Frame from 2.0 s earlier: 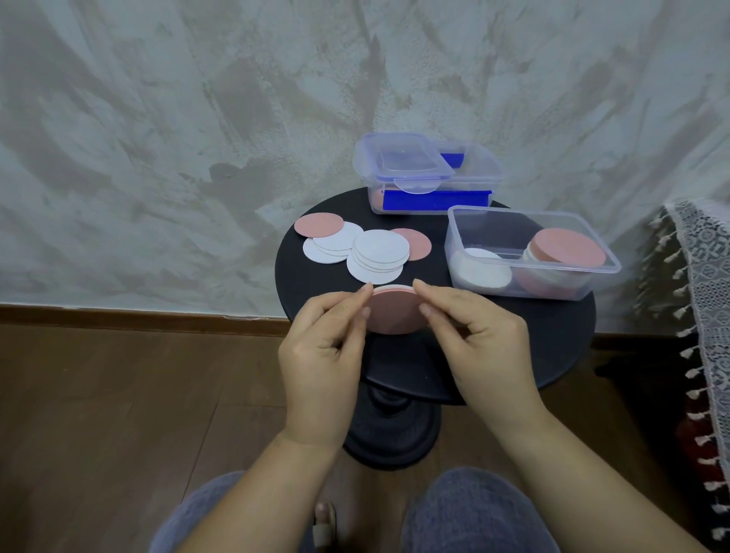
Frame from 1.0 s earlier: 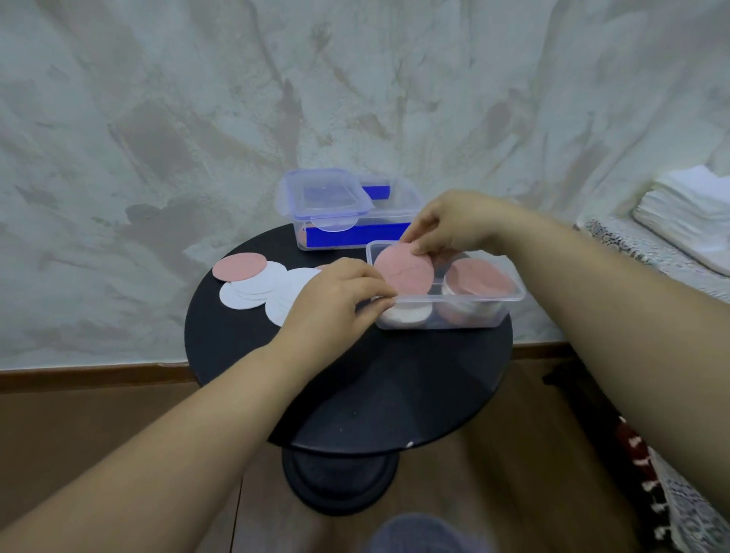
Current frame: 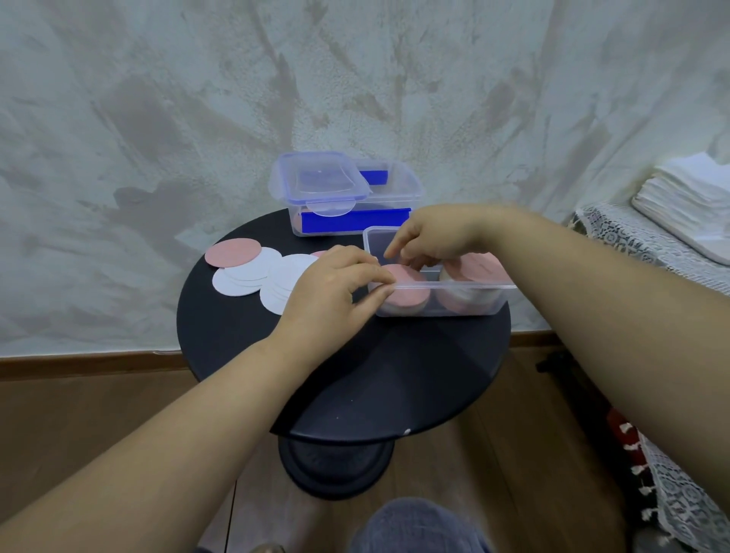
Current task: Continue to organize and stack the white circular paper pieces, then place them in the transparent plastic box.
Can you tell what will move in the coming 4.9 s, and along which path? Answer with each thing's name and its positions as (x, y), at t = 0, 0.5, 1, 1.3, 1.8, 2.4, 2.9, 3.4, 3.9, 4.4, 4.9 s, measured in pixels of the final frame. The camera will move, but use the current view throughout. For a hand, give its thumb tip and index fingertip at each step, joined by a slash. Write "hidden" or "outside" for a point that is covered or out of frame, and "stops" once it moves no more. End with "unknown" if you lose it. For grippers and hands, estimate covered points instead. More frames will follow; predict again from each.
white paper circle: (292, 270) (292, 270) (292, 270) (292, 270) (280, 262) (228, 289) (214, 323) (197, 326) (212, 331) hidden hidden
white paper circle: hidden hidden hidden hidden (277, 287) (277, 287) (280, 293) (259, 289) (262, 321) (255, 366) (189, 358)
white paper circle: hidden hidden hidden hidden hidden hidden hidden (247, 313) (247, 313) (247, 313) (278, 298)
left hand: (392, 282)/(388, 277) (335, 269)/(354, 255) (261, 294)/(266, 274) (243, 303)/(243, 275) (246, 295)/(253, 273) (204, 288)/(219, 290) (192, 327)/(206, 325) (182, 333)/(181, 319) (199, 336)/(216, 318) (237, 367)/(264, 353) (172, 367)/(189, 349)
right hand: (406, 252)/(383, 259) (406, 230)/(388, 231) (310, 238)/(286, 240) (280, 293)/(283, 266) (289, 256)/(281, 250) (284, 265)/(275, 250) (287, 304)/(286, 284) (291, 259)/(279, 255) (306, 280)/(292, 286) (285, 314)/(269, 309) (283, 312)/(295, 258)

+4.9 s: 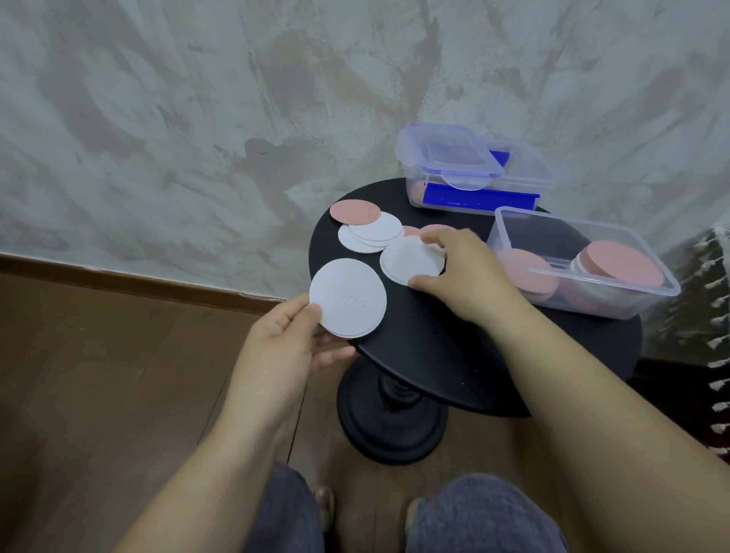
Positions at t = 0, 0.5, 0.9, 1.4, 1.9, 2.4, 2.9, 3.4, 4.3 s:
white paper circle: (348, 298) (340, 291) (359, 294) (378, 304) hidden hidden hidden hidden hidden
white paper circle: (412, 260) (412, 259) (434, 268) (438, 305) (420, 309) (425, 309) (426, 315) (561, 239) (534, 264)
left hand: (318, 304)/(339, 290) (311, 299)/(332, 287) (328, 300)/(354, 288) (357, 308)/(386, 296) (388, 320)/(410, 296) (390, 308)/(385, 267) (384, 314)/(379, 276) (493, 239)/(504, 221) (525, 266)/(524, 262)
right hand: (408, 275)/(422, 226) (432, 244)/(425, 228) (476, 252)/(459, 255) (453, 308)/(463, 252) (436, 301)/(439, 257) (451, 302)/(447, 267) (453, 310)/(451, 274) (586, 214)/(582, 179) (538, 234)/(514, 237)

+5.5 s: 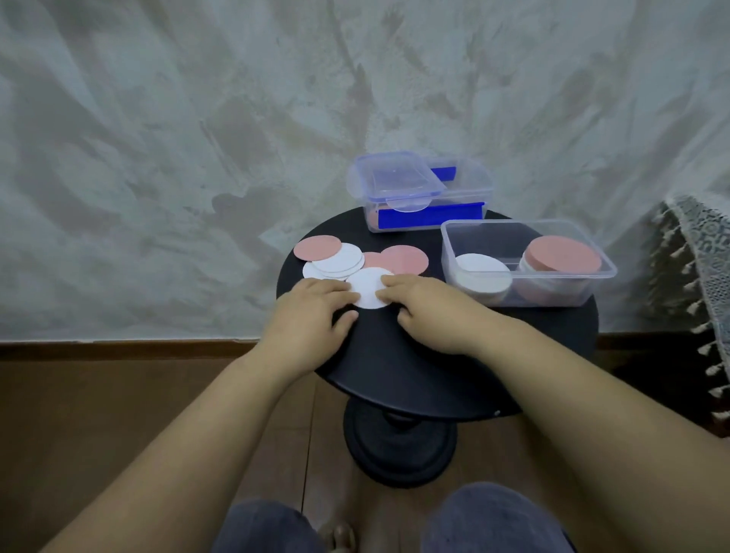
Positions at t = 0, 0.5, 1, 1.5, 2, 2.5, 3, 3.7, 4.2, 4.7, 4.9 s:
white paper circle: (371, 287) (375, 328) (373, 332) (356, 336) (315, 313) (291, 309) (280, 304) (339, 348) (406, 422) (363, 375) (351, 372)
pink paper circle: (317, 247) (317, 247) (317, 247) (317, 247) (317, 247) (317, 247) (320, 240) (374, 323) (402, 369) (403, 349) (398, 364)
left hand: (356, 307)/(359, 292) (366, 331)/(353, 294) (345, 324)/(346, 320) (344, 334)/(352, 313) (306, 321)/(300, 310) (283, 316)/(281, 298) (270, 310)/(271, 297) (331, 338)/(348, 329) (375, 380)/(392, 353) (351, 371)/(361, 360) (348, 368)/(364, 357)
right hand: (401, 308)/(372, 290) (376, 339)/(376, 300) (387, 301)/(378, 297) (384, 332)/(378, 315) (366, 272)/(377, 266) (341, 247)/(348, 234) (323, 229)/(325, 221) (397, 294)/(394, 294) (410, 334)/(409, 331) (447, 322)/(436, 338) (428, 364)/(427, 335)

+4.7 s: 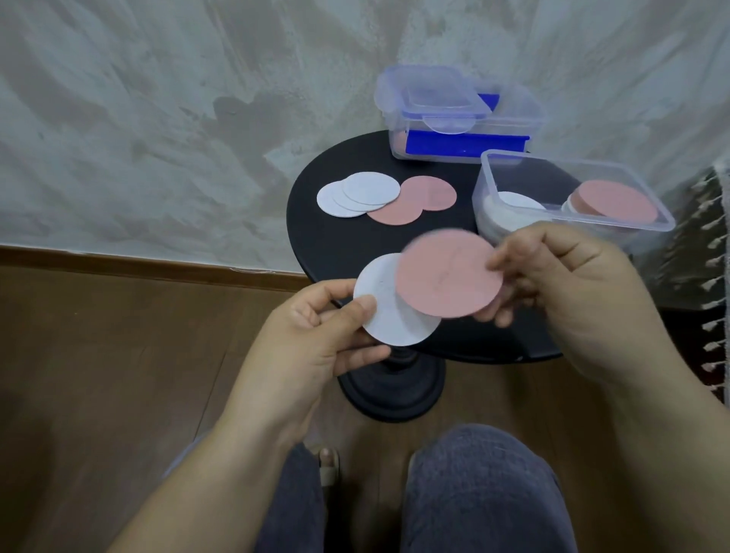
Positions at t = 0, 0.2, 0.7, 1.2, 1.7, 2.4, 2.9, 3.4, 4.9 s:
white paper circle: (388, 302) (377, 298) (438, 352) hidden hidden hidden hidden hidden hidden
pink paper circle: (448, 273) (431, 293) (417, 306) (327, 257) (319, 249) (329, 247) hidden hidden hidden
white paper circle: (371, 188) (371, 188) (371, 188) (370, 187) (363, 167) (395, 248) (387, 241) (384, 245) (357, 257)
white paper circle: (347, 197) (347, 197) (347, 197) (347, 197) (347, 197) (347, 197) (347, 197) (347, 197) (413, 249)
left hand: (374, 298)/(384, 288) (373, 293)/(389, 285) (395, 316)/(409, 303) (311, 254)/(314, 260) (310, 250)/(310, 252) (347, 256)/(355, 247) (357, 247)/(360, 197) (352, 242)/(356, 208) (349, 259)/(356, 242)
right hand: (506, 247)/(484, 267) (466, 297)/(466, 266) (437, 287)/(422, 254) (359, 199)/(365, 169) (373, 154)/(371, 163) (410, 205)/(410, 220) (414, 234)/(403, 203) (407, 241)/(394, 209) (435, 245)/(434, 194)

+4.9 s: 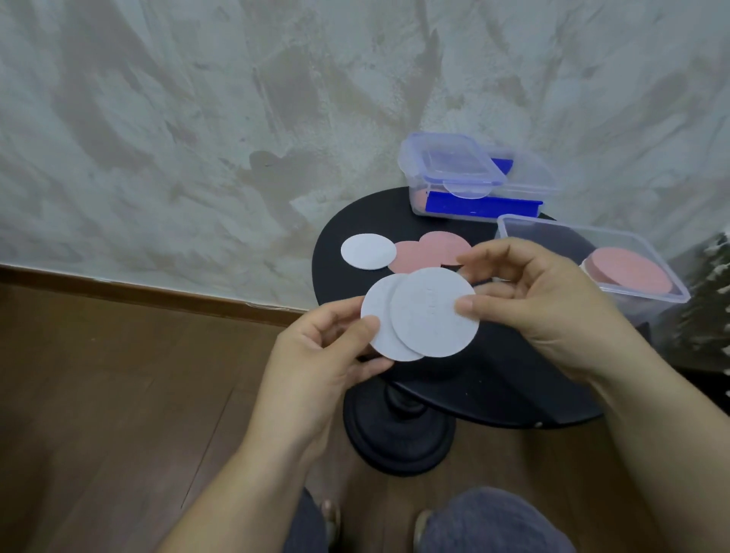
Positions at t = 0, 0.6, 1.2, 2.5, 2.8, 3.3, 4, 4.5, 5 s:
white paper circle: (435, 311) (437, 308) (422, 318) (555, 241) (542, 263) stops
white paper circle: (368, 251) (368, 251) (368, 251) (368, 251) (368, 251) (368, 251) (368, 251) (367, 281) (364, 289)
left hand: (374, 317)/(382, 302) (406, 310)/(415, 275) (387, 315)/(381, 288) (529, 275)/(527, 268) (538, 270)/(527, 269) (534, 270)/(522, 269) (365, 249)/(367, 228) (365, 278)/(369, 260) (373, 293)/(374, 236)
right hand: (455, 307)/(456, 261) (461, 300)/(452, 259) (457, 308)/(454, 267) (571, 219)/(557, 215) (542, 239)/(535, 238) (540, 241)/(519, 253) (420, 248)/(399, 243) (417, 279)/(401, 261) (412, 269)/(408, 233)

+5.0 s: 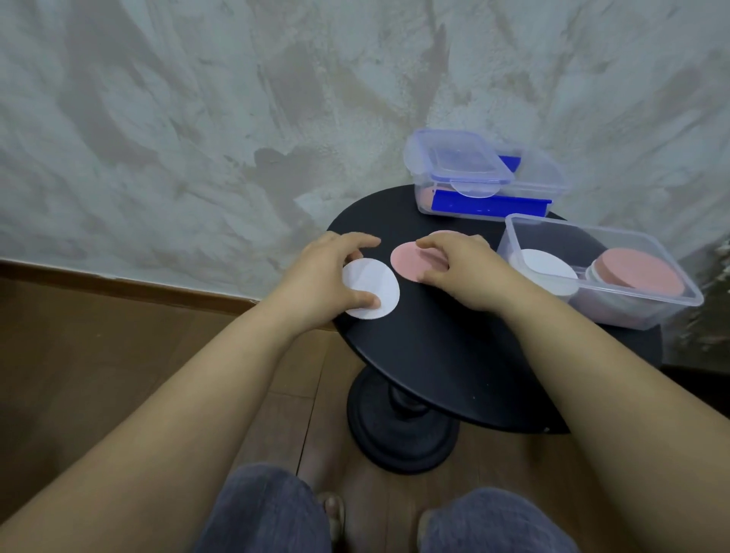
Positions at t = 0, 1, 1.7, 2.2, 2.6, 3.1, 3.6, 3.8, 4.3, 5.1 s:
white paper circle: (370, 288) (400, 282) (345, 291) (340, 290) (388, 306) (379, 327) (334, 319) (319, 317) (327, 323) (411, 301)
pink paper circle: (417, 261) hidden (416, 263) (414, 258) (435, 317) (415, 311) (369, 303) (351, 299) (359, 302) (424, 290)
pink paper circle: (445, 234) (445, 234) (445, 234) (445, 234) (445, 234) (445, 234) (423, 257) (422, 287) (442, 284) (453, 308)
left hand: (379, 294)/(380, 235) (360, 271)/(359, 243) (327, 283)/(335, 274) (320, 282)/(329, 275) (373, 288)/(395, 285) (383, 298)/(404, 293) (338, 290)/(356, 285) (321, 290)/(336, 282) (328, 294)/(344, 286) (414, 300)/(438, 290)
right hand: (418, 269)/(415, 232) (427, 285)/(419, 259) (407, 279)/(425, 235) (433, 245)/(427, 242) (456, 303)/(446, 289) (438, 293)/(438, 254) (416, 267)/(429, 229) (416, 309)/(415, 239) (456, 271)/(446, 279) (464, 309)/(466, 244)

